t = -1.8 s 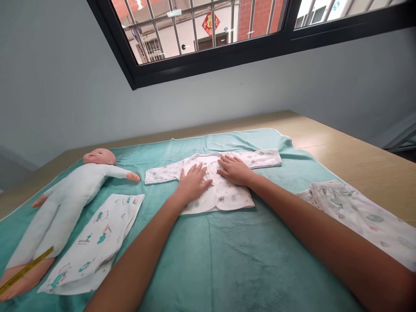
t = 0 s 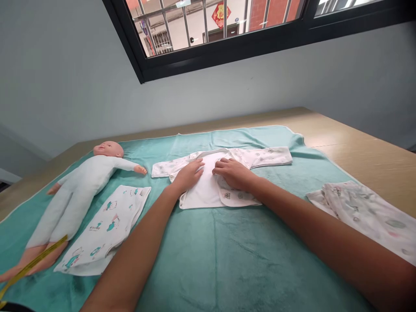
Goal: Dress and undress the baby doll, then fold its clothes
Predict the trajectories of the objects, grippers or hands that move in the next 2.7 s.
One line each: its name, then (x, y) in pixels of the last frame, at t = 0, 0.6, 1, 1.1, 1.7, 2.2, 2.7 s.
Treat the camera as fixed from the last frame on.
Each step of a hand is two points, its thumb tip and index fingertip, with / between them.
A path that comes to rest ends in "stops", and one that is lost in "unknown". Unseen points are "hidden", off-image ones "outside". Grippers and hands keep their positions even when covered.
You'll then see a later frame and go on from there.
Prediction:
white patterned baby shirt: (209, 182) (211, 181) (210, 172) (209, 171) (221, 176) (225, 176) (218, 181)
left hand: (203, 170)/(206, 164) (206, 160)/(206, 163) (230, 182)/(225, 179) (229, 182)/(227, 176) (272, 183)/(275, 169) (266, 179)/(273, 178) (205, 166)/(203, 160)
right hand: (224, 172)/(215, 176) (216, 165)/(220, 164) (223, 160)/(224, 163) (225, 157)/(226, 161) (252, 148)/(247, 144) (253, 148)/(248, 147) (226, 163)/(223, 162)

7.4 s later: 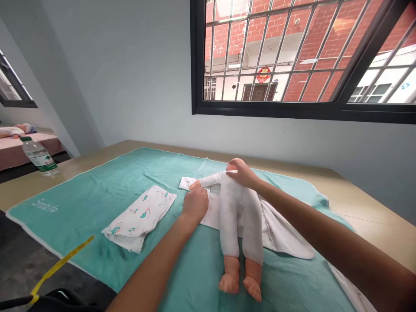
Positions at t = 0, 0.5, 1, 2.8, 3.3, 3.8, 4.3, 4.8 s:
white patterned baby shirt: (266, 221) (264, 220) (224, 209) (218, 208) (214, 204) (212, 203) (218, 195) (231, 189)
baby doll: (239, 204) (245, 206) (250, 208) hidden hidden (236, 207) (233, 207) (235, 215)
left hand: (206, 195)/(206, 199) (210, 193)/(206, 189) (203, 184)/(205, 185) (210, 177)/(210, 179) (214, 175)/(214, 177) (213, 174)/(213, 177) (224, 181)/(230, 174) (248, 222)/(264, 224)

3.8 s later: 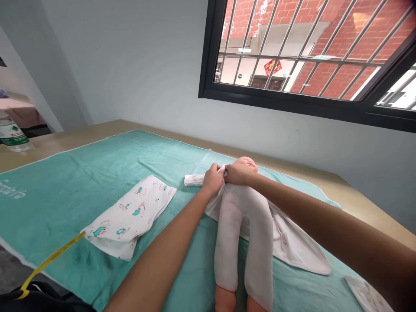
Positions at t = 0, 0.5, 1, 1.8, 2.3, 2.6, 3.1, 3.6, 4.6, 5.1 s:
white patterned baby shirt: (218, 201) (227, 193) (242, 188) (260, 219) (260, 219) (261, 221) (282, 220) (286, 223) (288, 206) (257, 201)
baby doll: (245, 208) (245, 209) (246, 217) (252, 213) (249, 216) (250, 219) (247, 219) (241, 211) hidden (240, 214)
left hand: (223, 169)/(222, 172) (238, 178)/(244, 171) (274, 235)/(294, 240) (298, 215)/(304, 211) (287, 199)/(288, 201) (282, 200)/(284, 203) (284, 207)/(280, 204) (271, 199)/(269, 193) unknown
right hand: (225, 175)/(230, 177) (244, 174)/(236, 170) (265, 191)/(261, 185) (313, 221)/(307, 228) (296, 213)/(296, 221) (294, 218)/(301, 222) (343, 214)/(337, 219) (355, 219)/(348, 217) (319, 225)/(317, 223) (297, 220)/(293, 217)

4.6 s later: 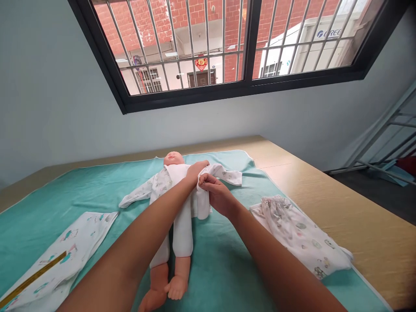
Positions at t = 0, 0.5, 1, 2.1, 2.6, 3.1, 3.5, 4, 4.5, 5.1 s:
white patterned baby shirt: (179, 182) (181, 186) (182, 183) (179, 191) (176, 188) (176, 187) (176, 186) (175, 185) (178, 192) (177, 192)
right hand: (201, 185)/(202, 184) (195, 187)/(194, 186) (172, 193)/(166, 189) (170, 212)/(161, 221) (169, 219)/(161, 223) (171, 212)/(160, 203) (174, 208)/(165, 211) (171, 204)/(163, 208) (174, 167)/(179, 170) (173, 161)/(178, 168)

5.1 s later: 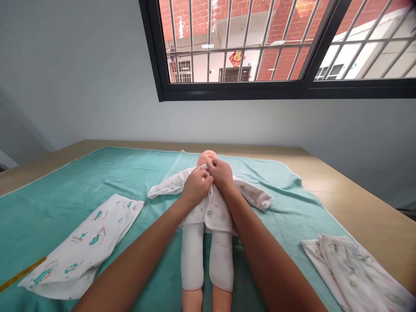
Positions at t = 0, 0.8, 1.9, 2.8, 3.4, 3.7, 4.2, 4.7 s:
white patterned baby shirt: (211, 199) (209, 193) (209, 191) (209, 193) (208, 196) stops
left hand: (210, 178)/(207, 184) (200, 216)/(208, 215) (203, 220)/(213, 221) (199, 212)/(207, 211) (209, 167)/(208, 170) (211, 168)/(207, 169) (212, 196)/(211, 195) (215, 185)/(208, 191)
right hand: (209, 162)/(214, 172) (212, 159)/(218, 167) (201, 194)/(213, 197) (222, 204)/(224, 210) (212, 166)/(214, 167) (212, 166)/(216, 170) (220, 195)/(226, 191) (213, 185)/(224, 194)

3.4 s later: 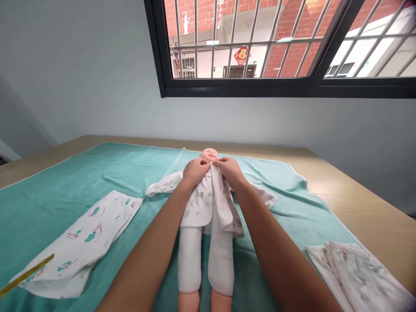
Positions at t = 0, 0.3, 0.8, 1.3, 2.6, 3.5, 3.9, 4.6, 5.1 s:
left hand: (211, 165)/(210, 169) (213, 167)/(208, 167) (214, 195)/(212, 194) (217, 184)/(209, 190) (214, 182)/(205, 187) (214, 189)/(207, 191) (213, 191)/(207, 191) (215, 191)/(210, 189) (213, 186)/(210, 184)
right hand: (213, 164)/(216, 165) (214, 164)/(218, 169) (221, 195)/(228, 191) (214, 184)/(225, 194) (211, 190)/(215, 190) (210, 190)/(213, 193) (211, 185)/(214, 190) (218, 193)/(213, 185) (212, 187)/(212, 185)

